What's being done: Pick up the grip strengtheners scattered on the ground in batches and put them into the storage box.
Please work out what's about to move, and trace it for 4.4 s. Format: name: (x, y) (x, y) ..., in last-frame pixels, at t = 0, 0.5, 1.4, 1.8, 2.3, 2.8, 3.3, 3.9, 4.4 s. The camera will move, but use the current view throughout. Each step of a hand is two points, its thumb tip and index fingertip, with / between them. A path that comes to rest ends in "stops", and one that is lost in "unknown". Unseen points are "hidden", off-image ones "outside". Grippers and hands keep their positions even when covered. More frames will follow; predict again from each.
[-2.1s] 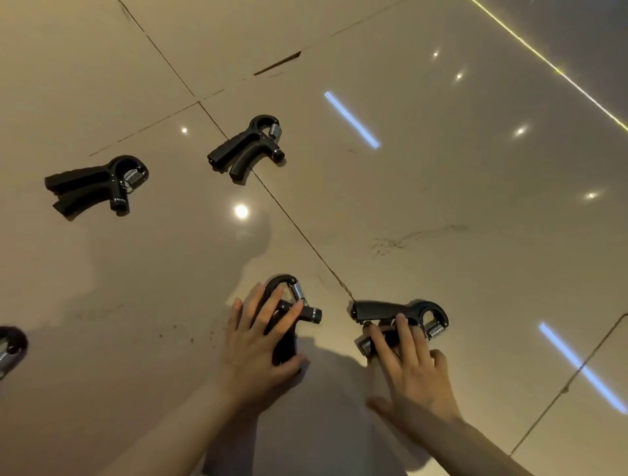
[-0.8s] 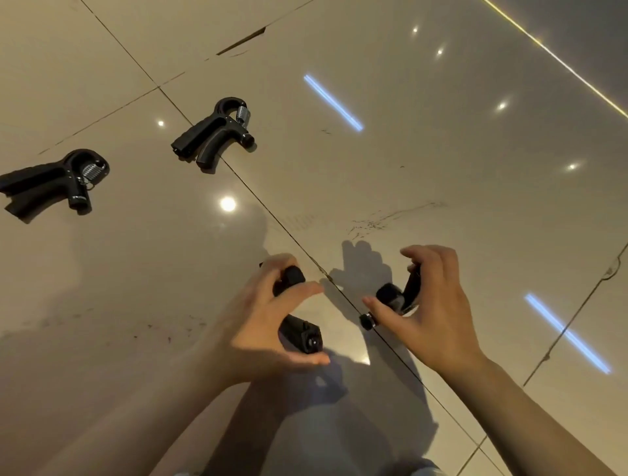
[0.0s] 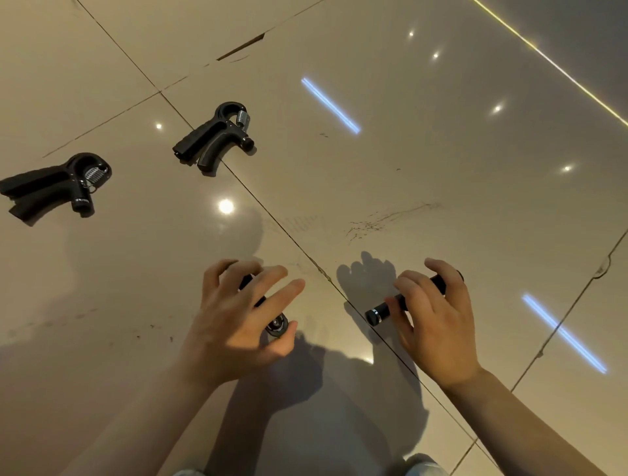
black grip strengthener: (263, 306) (274, 300) hidden hidden hidden hidden hidden hidden hidden
left hand: (291, 313)/(296, 280) (315, 333)/(342, 305) unknown
right hand: (396, 292)/(401, 282) (387, 292)/(388, 288) unknown

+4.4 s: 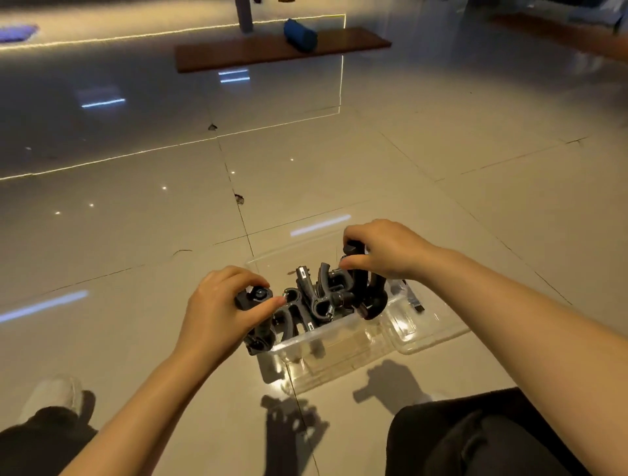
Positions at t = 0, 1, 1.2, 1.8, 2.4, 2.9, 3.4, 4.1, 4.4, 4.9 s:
black grip strengthener: (257, 316) (264, 282) (275, 278) (292, 275) (284, 271) (286, 270) (280, 304) (285, 309) (295, 302) (293, 308)
black grip strengthener: (363, 283) (344, 261) (342, 265) (342, 271) (331, 273) (331, 273) (331, 273) (331, 273) (331, 281) (336, 273)
left hand: (287, 299)/(271, 288) (278, 250)/(266, 246) (292, 256)/(277, 256) (303, 257)/(295, 254) (267, 254)/(263, 241) (253, 271)/(244, 251) (259, 294)/(250, 279) (278, 309)/(271, 301) (315, 300)/(299, 278) (321, 318)/(302, 290)
right hand: (335, 263)/(347, 251) (323, 253)/(329, 245) (331, 259)/(334, 253) (346, 270)/(341, 254) (294, 280)/(285, 272) (290, 277)/(282, 266) (293, 299)/(279, 295) (300, 310)/(291, 307) (333, 300)/(326, 270) (339, 283)/(329, 255)

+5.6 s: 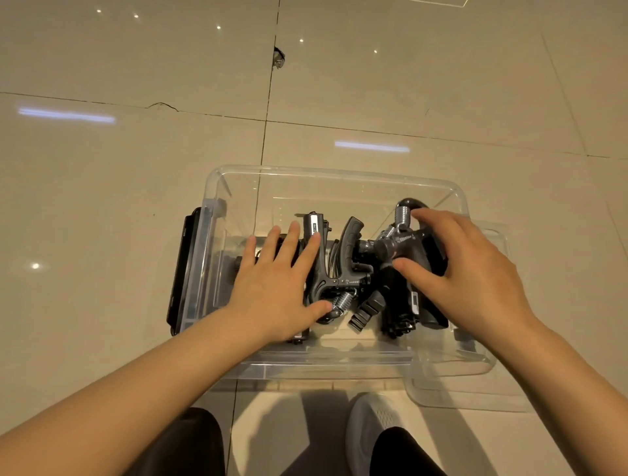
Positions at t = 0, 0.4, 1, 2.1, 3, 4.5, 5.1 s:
black grip strengthener: (282, 275) (282, 275) (282, 275) (282, 275) (275, 260) (275, 277) (275, 277)
black grip strengthener: (412, 253) (412, 246) (401, 255) stops
left hand: (333, 296)/(319, 224) (344, 300)/(341, 230) (345, 301)/(345, 228) (280, 328)/(270, 302) (243, 308)/(235, 257) (254, 316)/(258, 275) unknown
right hand: (396, 259)/(410, 207) (394, 242)/(408, 215) (384, 255)/(402, 238) (388, 304)/(399, 290) (315, 301)/(286, 295) (399, 310)/(383, 254) unknown

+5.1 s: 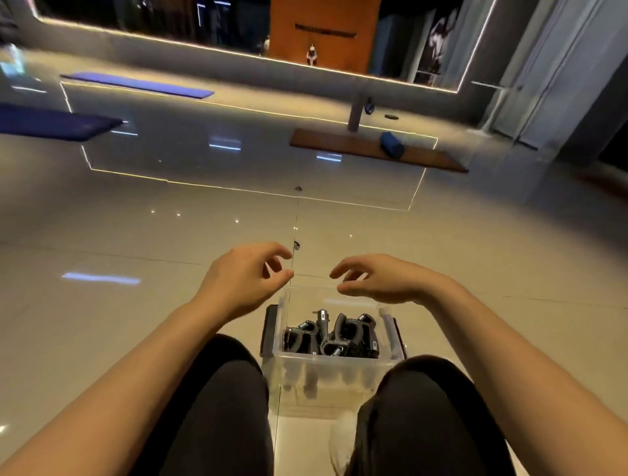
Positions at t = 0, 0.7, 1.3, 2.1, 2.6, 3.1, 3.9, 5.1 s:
left hand: (296, 267)/(294, 249) (7, 264)/(6, 267) outside outside outside outside outside outside
right hand: (337, 286)/(328, 275) (108, 248)/(114, 243) outside outside outside outside outside outside

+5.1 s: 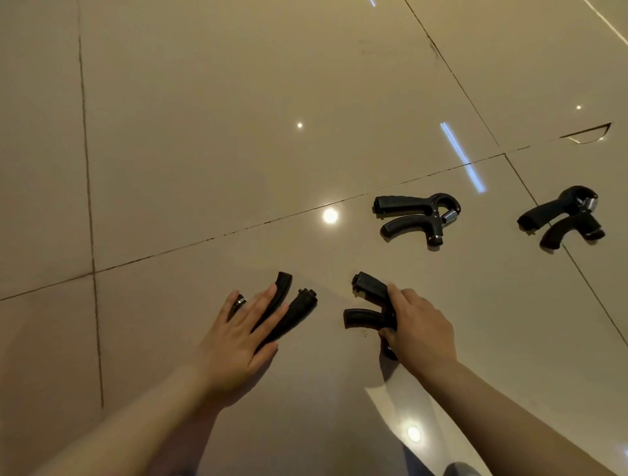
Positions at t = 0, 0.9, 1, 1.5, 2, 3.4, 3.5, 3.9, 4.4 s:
black grip strengthener: (265, 319) (269, 318) (269, 319) (277, 313) (258, 327) hidden hidden hidden hidden
left hand: (276, 342)/(285, 304) (324, 311)/(322, 289) (319, 319)/(322, 287) (309, 319)/(310, 306) (289, 323)/(286, 305) unknown
right hand: (376, 321)/(386, 277) (378, 322)/(389, 280) (379, 323)/(388, 280) (368, 321)/(370, 268) (361, 317)/(364, 260) unknown

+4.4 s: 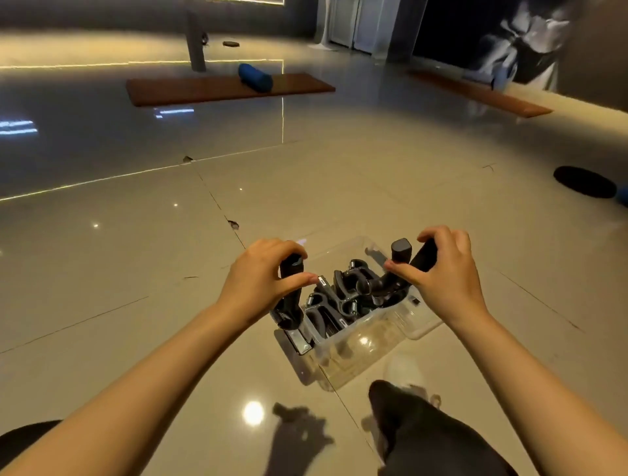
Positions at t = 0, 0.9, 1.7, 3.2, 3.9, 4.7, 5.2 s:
black grip strengthener: (400, 273) (365, 272) (352, 285) (343, 291) (344, 291) (352, 286) hidden
black grip strengthener: (289, 292) (329, 293) (333, 306) (324, 297) (331, 301) (342, 293) hidden
left hand: (321, 278)/(308, 254) (339, 286)/(327, 283) (352, 311)/(346, 300) (345, 303)/(334, 294) (361, 302)/(343, 309) (346, 302)/(336, 289) (103, 414)/(105, 432)
right hand: (386, 263)/(416, 237) (362, 273)/(367, 258) (335, 264)/(346, 261) (358, 293)/(355, 279) (360, 295)/(354, 286) (359, 283)/(349, 271) (204, 332)/(188, 322)

